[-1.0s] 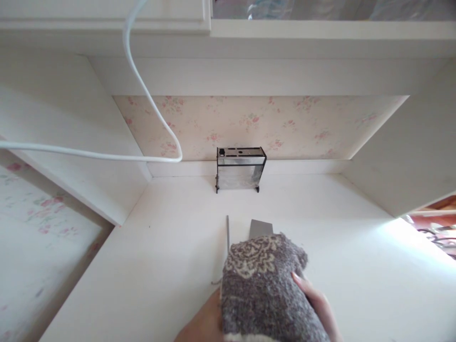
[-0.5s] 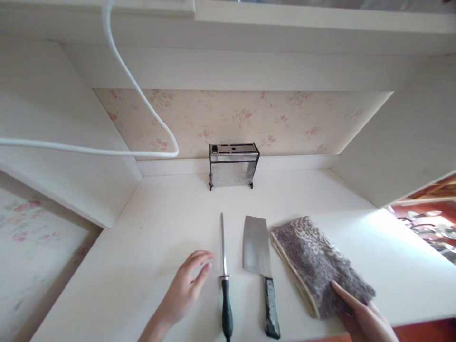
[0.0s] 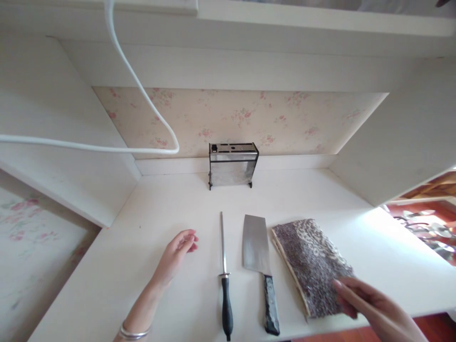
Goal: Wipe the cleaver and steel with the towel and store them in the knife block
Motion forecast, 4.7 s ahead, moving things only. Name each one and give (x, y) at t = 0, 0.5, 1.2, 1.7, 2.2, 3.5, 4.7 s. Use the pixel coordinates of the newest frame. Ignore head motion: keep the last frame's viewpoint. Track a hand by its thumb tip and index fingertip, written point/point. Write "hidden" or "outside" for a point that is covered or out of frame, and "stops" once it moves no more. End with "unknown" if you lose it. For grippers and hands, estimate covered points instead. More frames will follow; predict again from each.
gray patterned towel: (312, 266) (323, 269) (315, 269) stops
left hand: (194, 237)/(197, 235) (192, 238)/(194, 238) (192, 238)/(194, 237) (191, 237)/(193, 240) (192, 241)/(195, 240) (190, 252)/(195, 248) (191, 249)/(195, 247)
right hand: (333, 288)/(333, 296) (285, 233)/(286, 225) unknown

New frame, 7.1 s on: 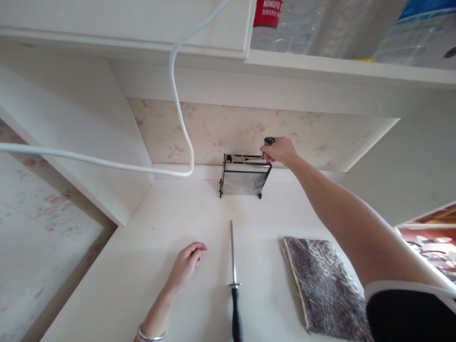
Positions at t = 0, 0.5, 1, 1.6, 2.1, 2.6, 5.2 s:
cleaver with dark handle: (265, 152) (333, 164) stops
honing steel with black handle: (234, 283) (235, 276) (256, 246) (238, 117) (247, 122) (257, 124) (316, 161)
black-framed metal knife block: (244, 177) (244, 177) (244, 177) (244, 177) (244, 177) (244, 177) (301, 182)
left hand: (202, 251)/(207, 252) (233, 308)/(240, 306) (258, 245)/(264, 243) (247, 106)/(237, 108) (255, 114)/(248, 114) (268, 117)/(261, 117) unknown
right hand: (263, 151)/(266, 155) (263, 164)/(266, 161) (281, 222)/(278, 225) (279, 224)/(276, 227) (279, 224)/(275, 226) (279, 223)/(275, 225) (327, 180)/(329, 172)

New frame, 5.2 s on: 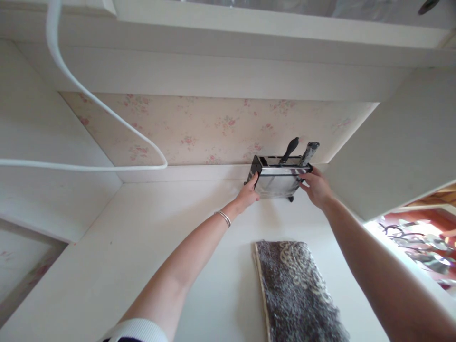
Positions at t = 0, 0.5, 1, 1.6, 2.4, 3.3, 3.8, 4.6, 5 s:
gray patterned towel: (294, 289) (294, 289) (326, 287) (323, 317) stops
right hand: (299, 176)/(302, 166) (274, 266)/(276, 245) (297, 283)/(298, 260) (185, 278)/(184, 264) (194, 268)/(191, 267) stops

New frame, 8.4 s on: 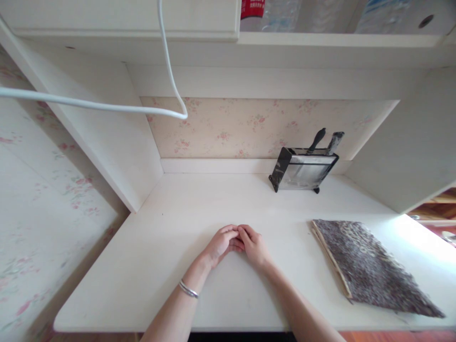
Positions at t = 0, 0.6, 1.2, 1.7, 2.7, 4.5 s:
left hand: (240, 233)/(244, 234) (240, 233)/(244, 233) (241, 233)/(244, 234) (240, 233)/(244, 234) (240, 234)/(244, 234) (266, 215)/(268, 207)

